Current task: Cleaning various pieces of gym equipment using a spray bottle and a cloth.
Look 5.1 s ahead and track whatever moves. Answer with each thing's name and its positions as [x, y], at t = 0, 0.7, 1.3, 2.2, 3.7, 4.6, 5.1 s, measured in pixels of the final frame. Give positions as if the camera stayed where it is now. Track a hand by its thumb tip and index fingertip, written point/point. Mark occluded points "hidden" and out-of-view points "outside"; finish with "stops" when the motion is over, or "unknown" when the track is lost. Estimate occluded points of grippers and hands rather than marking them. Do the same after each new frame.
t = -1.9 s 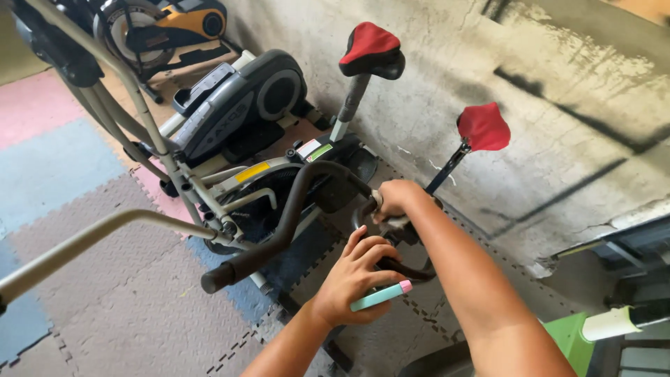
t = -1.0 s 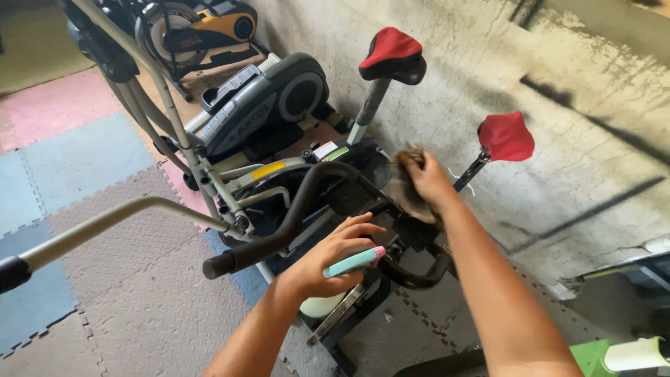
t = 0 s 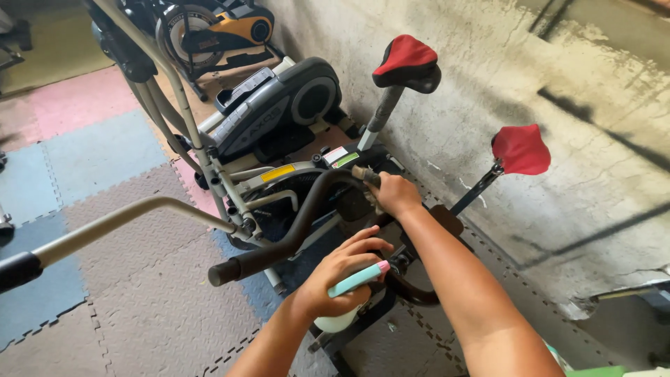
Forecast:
spray bottle with teal and pink head: [352, 284] [325, 253] [326, 258] [324, 238] [257, 335] [287, 295] [293, 299]
beige and dark gray cloth: [367, 185] [324, 189] [338, 177] [377, 193] [295, 320] [327, 294] [367, 280]
left hand: [363, 288]/[378, 280] [335, 248]/[317, 210] [319, 235]/[301, 232] [319, 228]/[302, 214] [247, 347]/[269, 324] [289, 297]/[304, 282] [298, 303]/[310, 289]
right hand: [367, 185]/[382, 186] [331, 214]/[315, 166] [342, 195]/[334, 183] [379, 216]/[371, 209] [272, 330]/[284, 321] [331, 317]/[346, 300] [365, 287]/[390, 271]

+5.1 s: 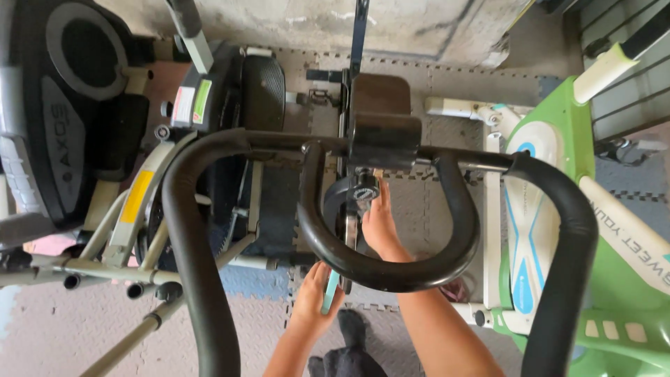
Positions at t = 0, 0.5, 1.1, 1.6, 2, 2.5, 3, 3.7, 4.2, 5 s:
spray bottle with teal and pink head: [330, 293] [333, 312] [329, 351] [324, 341] [328, 321] [323, 319] [321, 341] outside outside outside
beige and dark gray cloth: [366, 204] [357, 283] [338, 324] [339, 230] [348, 282] [349, 274] [350, 265] outside outside outside
left hand: [338, 291]/[334, 269] [336, 319]/[332, 289] [327, 350]/[321, 328] [329, 342]/[326, 314] [331, 323]/[329, 297] [328, 318]/[324, 295] [324, 339]/[321, 312] outside outside outside
right hand: [370, 212]/[379, 178] [363, 283]/[359, 277] [349, 327]/[333, 317] [361, 242]/[343, 224] [363, 294]/[345, 276] [317, 211]/[326, 196] [353, 292]/[339, 280] outside outside outside

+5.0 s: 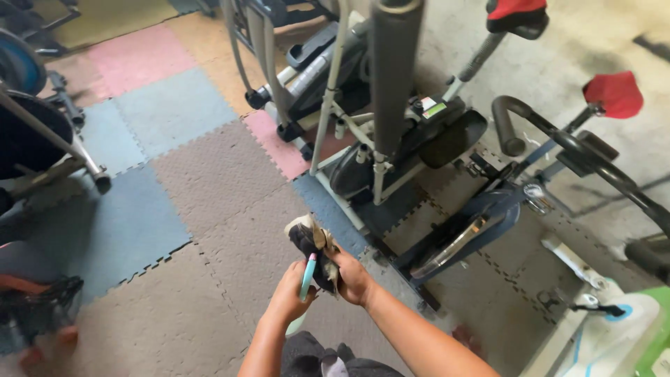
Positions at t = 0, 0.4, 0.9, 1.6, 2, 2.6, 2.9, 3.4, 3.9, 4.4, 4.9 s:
spray bottle with teal and pink head: [306, 284] [270, 269] [216, 223] [246, 155] [245, 147] [265, 132] [280, 126] [302, 110] [316, 119] [321, 132] [319, 132]
beige and dark gray cloth: [317, 250] [278, 231] [230, 198] [262, 133] [261, 120] [294, 147] [349, 151] [347, 130] [362, 149] [386, 140] [391, 140]
left hand: [314, 294]/[311, 267] [275, 273]/[277, 255] [219, 229]/[223, 214] [244, 165]/[249, 155] [242, 155]/[252, 146] [264, 140]/[281, 131] [281, 132]/[297, 120] [303, 115]/[317, 106] [318, 123]/[332, 115] [321, 136]/[335, 129] [319, 136]/[336, 123]
right hand: [326, 245]/[310, 239] [290, 229]/[272, 231] [239, 188]/[218, 188] [271, 126]/[257, 126] [270, 120]/[261, 118] [301, 153]/[299, 150] [340, 160]/[351, 155] [332, 138]/[345, 122] [349, 161]/[359, 146] [381, 149]/[393, 138] [383, 145]/[386, 138]

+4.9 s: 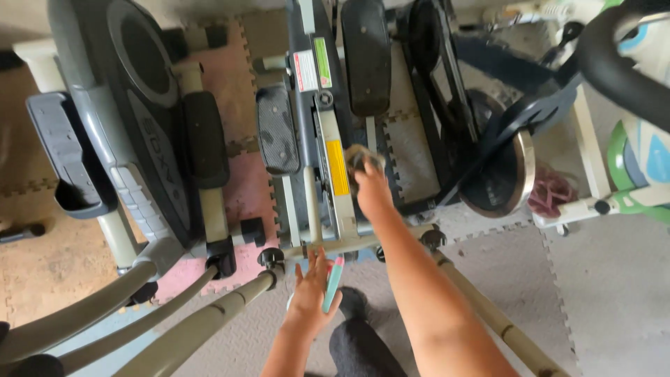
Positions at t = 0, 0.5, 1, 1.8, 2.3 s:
spray bottle with teal and pink head: [332, 288] [318, 324] outside [324, 282] [324, 294]
beige and dark gray cloth: [360, 165] [389, 210] [321, 227] [372, 199] [385, 221]
left hand: [337, 289]/[321, 250] [327, 324]/[325, 295] [284, 375]/[280, 345] [330, 285]/[329, 255] [328, 300]/[326, 270]
right hand: [363, 182]/[351, 169] [372, 237]/[369, 211] [315, 250]/[301, 232] [382, 217]/[385, 194] [381, 254]/[377, 222]

